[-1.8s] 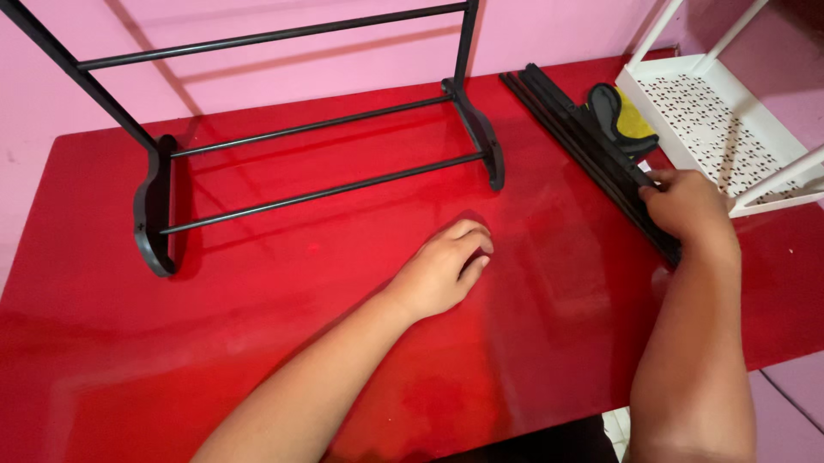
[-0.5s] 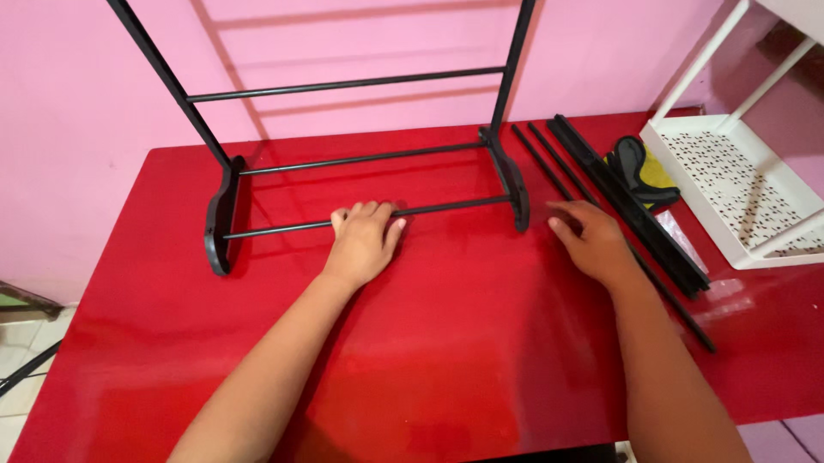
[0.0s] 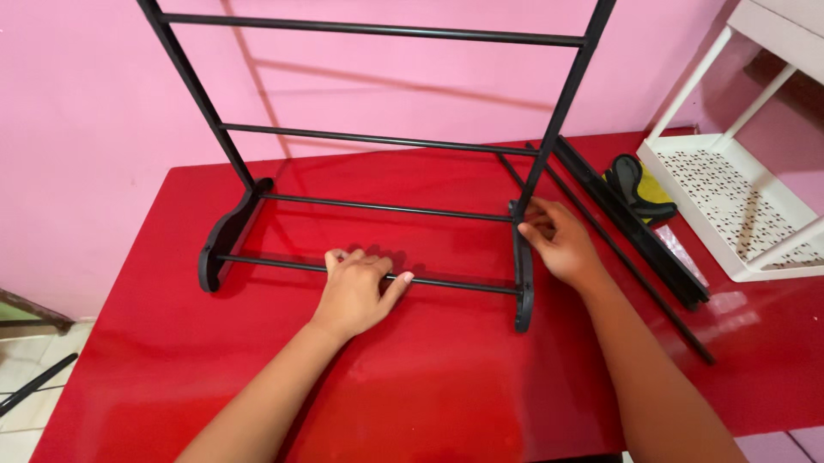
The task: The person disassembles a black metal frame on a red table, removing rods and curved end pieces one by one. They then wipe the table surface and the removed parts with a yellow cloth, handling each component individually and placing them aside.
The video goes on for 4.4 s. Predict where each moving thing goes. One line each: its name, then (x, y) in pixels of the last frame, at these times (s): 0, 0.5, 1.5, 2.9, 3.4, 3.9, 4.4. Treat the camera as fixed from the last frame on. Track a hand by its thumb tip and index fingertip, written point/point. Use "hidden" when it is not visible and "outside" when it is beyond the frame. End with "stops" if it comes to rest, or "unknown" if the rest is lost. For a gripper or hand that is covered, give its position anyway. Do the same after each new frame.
black rack base with two curved feet: (376, 242) (374, 255) (384, 254) (394, 260) stops
black flat side bar: (200, 93) (204, 124) (219, 127) (193, 171) (189, 170) (188, 160) (170, 128)
black flat side bar: (563, 105) (577, 125) (589, 125) (546, 147) (547, 141) (552, 134) (568, 90)
thin black rod: (380, 139) (383, 151) (392, 149) (396, 155) (392, 153) stops
thin black rod: (371, 28) (484, 44) hidden hidden hidden hidden (397, 36)
left hand: (407, 276)/(383, 282) (410, 293)/(381, 295) (319, 232)/(302, 212) (238, 239)/(230, 228) (238, 233)/(227, 227) (238, 233)/(230, 221) (244, 228)/(233, 218)
right hand: (521, 228)/(527, 199) (520, 231)/(523, 218) (524, 228)/(534, 223) (527, 195)/(530, 190) (523, 194)/(527, 190) (522, 190)/(531, 186) (520, 179)/(522, 175)

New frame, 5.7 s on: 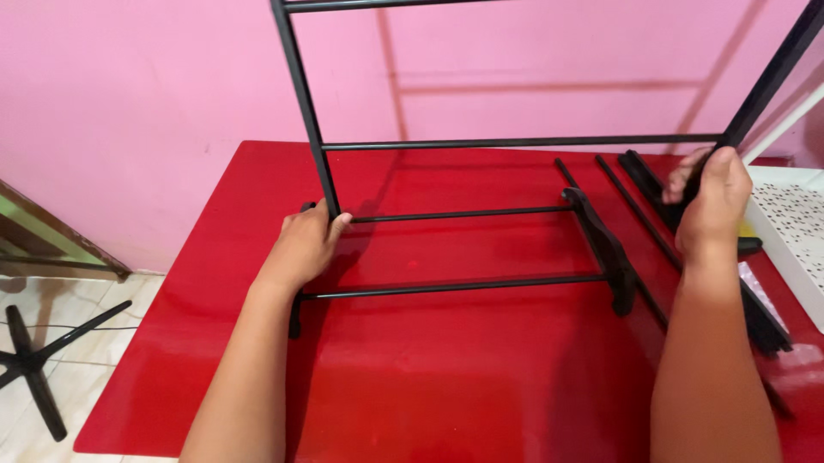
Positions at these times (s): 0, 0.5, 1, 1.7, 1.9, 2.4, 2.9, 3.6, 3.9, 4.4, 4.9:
black rack base with two curved feet: (457, 251) (447, 247) (395, 223) (424, 212) stops
black flat side bar: (303, 93) (327, 103) (297, 110) (320, 103) (310, 132) (306, 109) (294, 131) (305, 146) stops
black flat side bar: (766, 87) (770, 105) (730, 102) (722, 102) (705, 124) (664, 131) (634, 151) (624, 170) (620, 172) stops
thin black rod: (518, 141) (529, 147) (494, 166) (495, 197) (494, 204) (464, 189) (434, 196) (433, 204) stops
thin black rod: (386, 3) (459, 16) (521, 27) (510, 80) (496, 88) (476, 79) (452, 90) (454, 107) (451, 109) stops
thin black rod: (640, 288) (640, 288) (640, 288) (640, 288) (640, 288) (640, 288) (640, 288) (674, 261) (678, 271) (638, 257) (618, 257)
thin black rod: (678, 268) (678, 268) (678, 268) (678, 268) (678, 268) (678, 268) (678, 268) (688, 270) (678, 275) (641, 261) (624, 258)
left hand: (348, 213)/(334, 216) (332, 241)/(331, 214) (269, 231)/(270, 227) (333, 170)/(314, 144) (329, 173)/(323, 157) (461, 201)/(458, 153) (597, 223)/(603, 213) (606, 231)/(600, 222) stops
right hand: (730, 152)/(692, 173) (743, 146)/(709, 178) (699, 159)/(673, 186) (680, 195)/(662, 220) (675, 200)/(655, 220) (643, 208)/(626, 218) (621, 220)/(601, 232) (654, 270)/(672, 248) (650, 269)/(660, 245) (632, 290)/(641, 261) (620, 247)/(629, 239)

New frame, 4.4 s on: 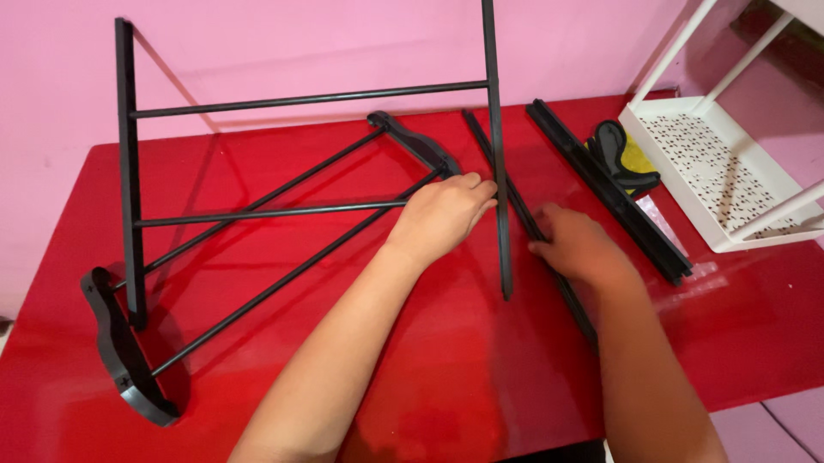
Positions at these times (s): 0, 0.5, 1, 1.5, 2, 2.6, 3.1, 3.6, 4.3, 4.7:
black flat side bar: (130, 172) (133, 175) (140, 196) (142, 197) (142, 193) (71, 196) (149, 219) (169, 252) (175, 244) (160, 249)
black flat side bar: (497, 141) (495, 145) (495, 149) (500, 146) (503, 139) (491, 167) (509, 213) (531, 226) (592, 178) (586, 216)
thin black rod: (313, 210) (315, 210) (318, 218) (321, 217) (325, 218) (294, 251) (326, 261) (339, 288) stops
thin black rod: (310, 99) (311, 101) (315, 115) (317, 109) (321, 107) (286, 120) (341, 156) (358, 180) (354, 195) (343, 197)
thin black rod: (525, 224) (502, 225) stops
thin black rod: (532, 224) (508, 225) stops
left hand: (493, 206)/(487, 196) (493, 206)/(487, 197) (483, 205)/(485, 197) (486, 203)/(491, 192) (513, 205)/(500, 198) (456, 134)/(456, 91) (504, 158)/(496, 150) (509, 176)/(510, 164) (482, 223)/(491, 193) (334, 258)/(326, 224)
right hand: (533, 249)/(536, 219) (516, 210)/(523, 201) (505, 189)/(491, 184) (510, 189)/(495, 182) (520, 187)/(504, 181) (508, 237)/(493, 223) (522, 187)/(504, 172) (528, 170)/(524, 167) (580, 181)/(598, 149) (559, 204)/(562, 178)

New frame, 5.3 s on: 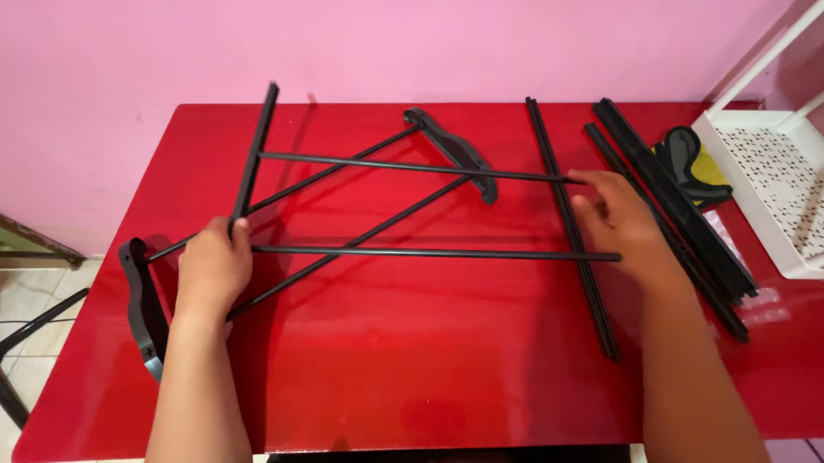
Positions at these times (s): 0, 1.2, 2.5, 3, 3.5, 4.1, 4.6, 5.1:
black flat side bar: (242, 208) (232, 150) (279, 130) (278, 120) (247, 133) (288, 139) (296, 140) (302, 139)
thin black rod: (431, 253) (508, 178) (520, 172) (542, 173) (571, 133) (667, 169) (618, 208) (609, 226)
thin black rod: (422, 168) (485, 33) (472, 48) (523, 6) outside (491, 37) (514, 33) (497, 53)
left hand: (242, 218)/(230, 230) (286, 208)/(288, 207) (296, 206)/(316, 178) (299, 210)/(317, 180) (276, 205)/(295, 173) (296, 209)/(318, 181) (302, 210)/(322, 183) (309, 211)/(330, 185)
right hand: (575, 201)/(574, 173) (435, 240)/(425, 219) (319, 201)/(328, 206) (333, 204)/(318, 185) (408, 227)/(387, 212) (714, 267)/(712, 269) (659, 318)/(671, 295) (647, 312)/(647, 292)

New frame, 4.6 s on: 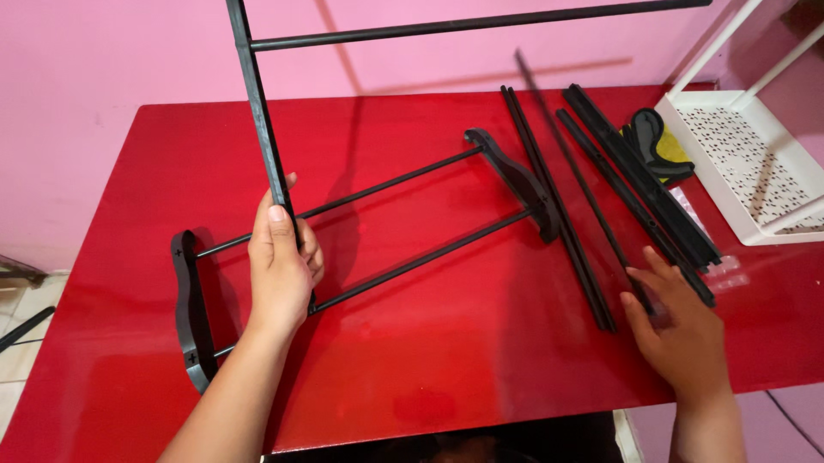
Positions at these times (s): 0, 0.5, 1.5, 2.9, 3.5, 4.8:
black flat side bar: (265, 134) (272, 133) (348, 145) (317, 289) (304, 283) (279, 296)
thin black rod: (586, 190) (578, 209) hidden (546, 205) stops
thin black rod: (479, 22) (463, 42) (594, 114) (537, 199) (507, 216) (483, 133)
left hand: (275, 206)/(295, 178) (283, 207)/(303, 179) (332, 224)/(359, 204) (315, 222)/(338, 204) (301, 219)/(323, 197) (257, 215)/(290, 215)
right hand: (628, 293)/(637, 271) (616, 289)/(616, 270) (433, 117)/(427, 70) (348, 226)/(339, 215) (325, 217)/(320, 210) (298, 213)/(285, 198)

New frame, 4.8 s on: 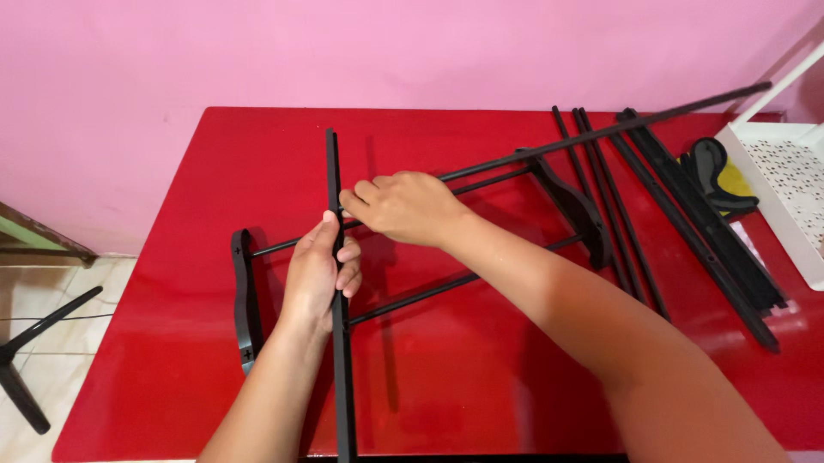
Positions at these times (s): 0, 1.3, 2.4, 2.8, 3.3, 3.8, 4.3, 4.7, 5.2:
black flat side bar: (339, 289) (349, 292) (363, 267) (332, 271) (333, 265) (344, 263) (348, 263) stops
thin black rod: (556, 145) (604, 149) (537, 220) (569, 169) (605, 156) (678, 218) (644, 219) (631, 226) (620, 227)
left hand: (326, 209)/(355, 212) (353, 215)/(372, 231) (361, 213)/(376, 192) (316, 202)/(340, 185) (314, 204)/(341, 186) (331, 203)/(357, 188) (338, 206)/(362, 191) (340, 207)/(364, 193) (341, 208)/(368, 207)
right hand: (364, 211)/(353, 196) (397, 219)/(376, 198) (374, 204)/(383, 224) (386, 211)/(388, 203) (575, 192)/(571, 184) (707, 313)/(706, 312) (644, 303)/(662, 275) (633, 260)/(644, 234) (610, 259)/(625, 229)

